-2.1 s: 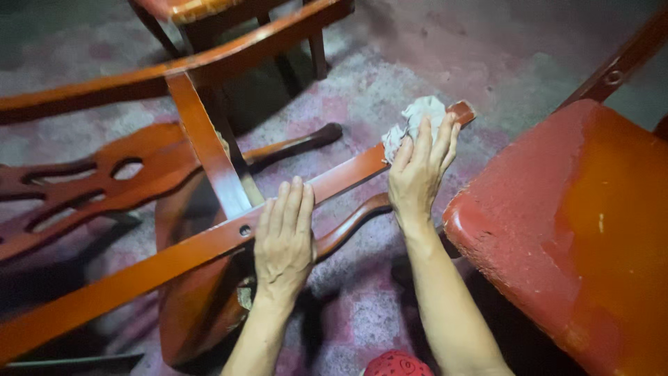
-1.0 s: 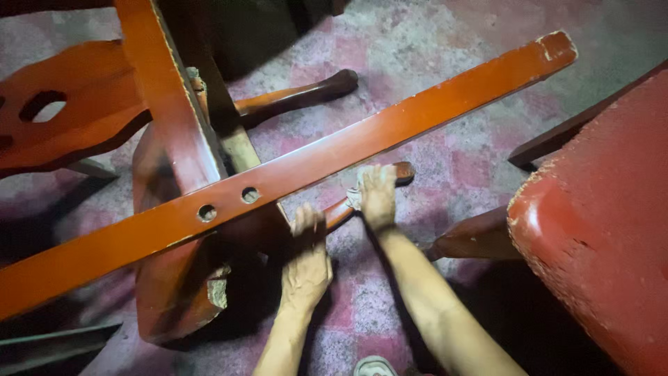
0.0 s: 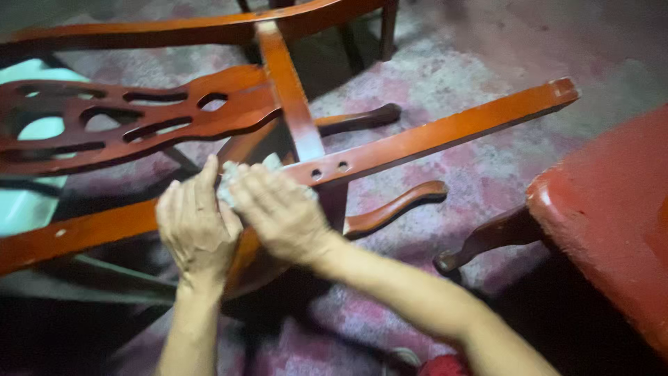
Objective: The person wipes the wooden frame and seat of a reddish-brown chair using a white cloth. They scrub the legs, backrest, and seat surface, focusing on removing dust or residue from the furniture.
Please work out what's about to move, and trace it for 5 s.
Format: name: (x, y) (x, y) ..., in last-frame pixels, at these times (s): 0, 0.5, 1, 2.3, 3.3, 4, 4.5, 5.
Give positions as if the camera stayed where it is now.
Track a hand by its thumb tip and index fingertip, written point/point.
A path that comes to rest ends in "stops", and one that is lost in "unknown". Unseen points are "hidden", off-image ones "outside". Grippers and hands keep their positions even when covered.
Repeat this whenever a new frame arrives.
white cloth: (256, 183) (317, 149) (269, 93) (256, 119) outside outside (57, 115) (136, 90)
left hand: (228, 184)/(218, 157) (248, 172)/(239, 178) (254, 156)/(242, 174) (245, 139)/(230, 100) outside outside outside outside
right hand: (256, 212)/(240, 182) (326, 140)/(326, 121) (267, 103)/(289, 71) (266, 134)/(257, 111) outside outside (34, 133)/(62, 97) (139, 92)/(145, 86)

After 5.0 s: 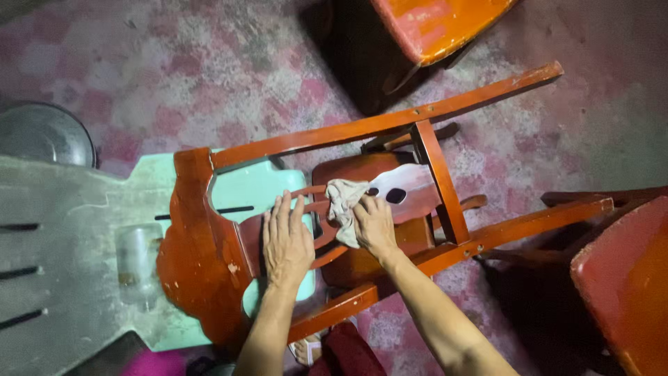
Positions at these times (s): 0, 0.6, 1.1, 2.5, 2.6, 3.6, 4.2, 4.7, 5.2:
white cloth: (348, 209) (285, 160) (205, 156) (375, 120) (405, 109) (522, 84) (640, 166) outside outside
left hand: (303, 225)/(299, 197) (248, 207)/(236, 176) (203, 190)/(190, 156) (370, 157)/(368, 126) (392, 149)/(391, 118) (461, 126)/(466, 90) (595, 139)/(616, 88) outside outside
right hand: (352, 213)/(352, 205) (290, 159)/(288, 159) (201, 192)/(190, 175) (375, 139)/(368, 121) (411, 130)/(404, 109) (517, 99)/(516, 83) outside/(644, 153) outside outside

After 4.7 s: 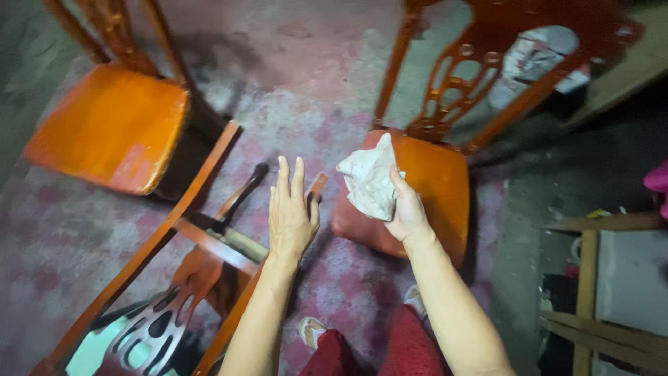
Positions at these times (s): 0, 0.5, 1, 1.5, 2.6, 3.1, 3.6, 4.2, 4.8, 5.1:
white cloth: (372, 180) (526, 142) (553, 20) (519, 24) outside outside (475, 138) (416, 229) (396, 212) (389, 161)
left hand: (312, 198)/(298, 161) (473, 158)/(470, 115) (486, 118)/(490, 77) (485, 106)/(484, 72) (473, 150)/(462, 132) (519, 92)/(511, 64) (476, 176)/(462, 166) (423, 244)/(407, 242) (406, 242)/(388, 249) (406, 238)/(387, 248)
right hand: (395, 167)/(372, 159) (556, 133)/(525, 126) (555, 17)/(550, 6) (508, 18)/(531, 0) outside (537, 21)/outside (478, 149)/(464, 135) (425, 234)/(411, 229) (406, 227)/(390, 218) (386, 178)/(379, 158)

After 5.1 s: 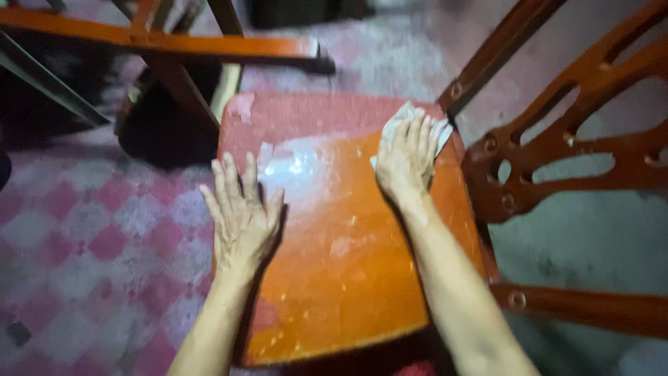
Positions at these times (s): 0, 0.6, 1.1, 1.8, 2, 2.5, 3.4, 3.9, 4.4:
white cloth: (411, 136) (416, 124) (411, 144) (421, 147) (283, 176) (351, 154) (329, 148) (352, 213) (399, 160)
left hand: (280, 196)/(244, 158) (281, 193)/(248, 156) (277, 192)/(243, 153) (278, 194)/(248, 156) (263, 189)/(243, 155) (230, 189)/(219, 158) (246, 193)/(232, 158) (246, 195)/(232, 158) (241, 195)/(226, 159)
right hand: (381, 144)/(408, 117) (390, 134)/(414, 108) (370, 154)/(411, 121) (376, 160)/(410, 127) (272, 208)/(275, 167) (328, 165)/(337, 131) (299, 166)/(313, 136) (325, 226)/(332, 207) (363, 169)/(389, 135)

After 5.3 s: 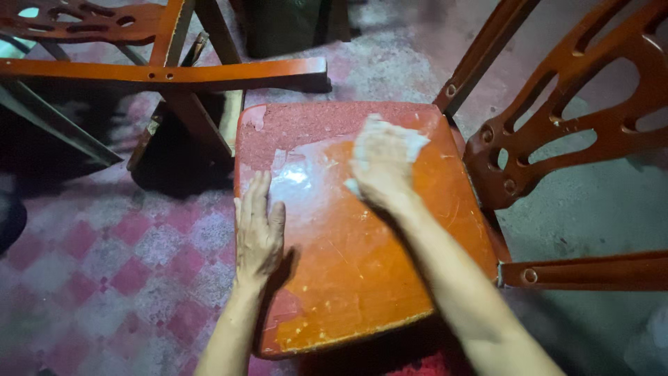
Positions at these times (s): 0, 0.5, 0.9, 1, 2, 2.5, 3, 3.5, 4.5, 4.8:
white cloth: (385, 149) (408, 201) (321, 175) (302, 187) (292, 182) (394, 179) (330, 169) (429, 164) (423, 185) (292, 220)
left hand: (280, 204)/(263, 174) (280, 209)/(265, 177) (281, 212)/(264, 177) (282, 212)/(265, 177) (266, 215)/(250, 179) (273, 195)/(261, 162) (265, 190)/(255, 156) (276, 182)/(265, 150) (266, 200)/(254, 171) (259, 210)/(245, 179)
right hand: (355, 162)/(372, 130) (384, 224)/(389, 200) (306, 193)/(299, 163) (289, 221)/(285, 195) (271, 208)/(266, 180) (375, 188)/(375, 158) (315, 188)/(309, 154) (405, 174)/(419, 140) (393, 193)/(404, 163) (279, 251)/(271, 234)

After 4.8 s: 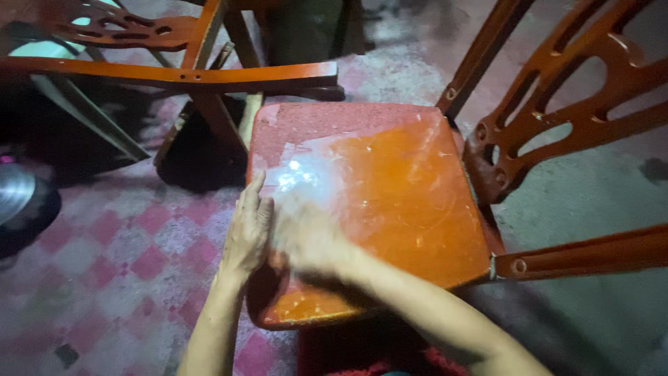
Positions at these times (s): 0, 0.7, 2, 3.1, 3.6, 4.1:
white cloth: (300, 214) (272, 216) (404, 158) (279, 214) (451, 214) (383, 222)
left hand: (269, 200)/(258, 172) (250, 209)/(241, 184) (381, 180)/(370, 149) (303, 217)/(284, 184) (398, 224)/(383, 184) (317, 228)/(299, 194)
right hand: (286, 242)/(280, 227) (265, 248)/(252, 221) (389, 168)/(388, 145) (270, 270)/(258, 227) (431, 225)/(446, 195) (362, 248)/(365, 213)

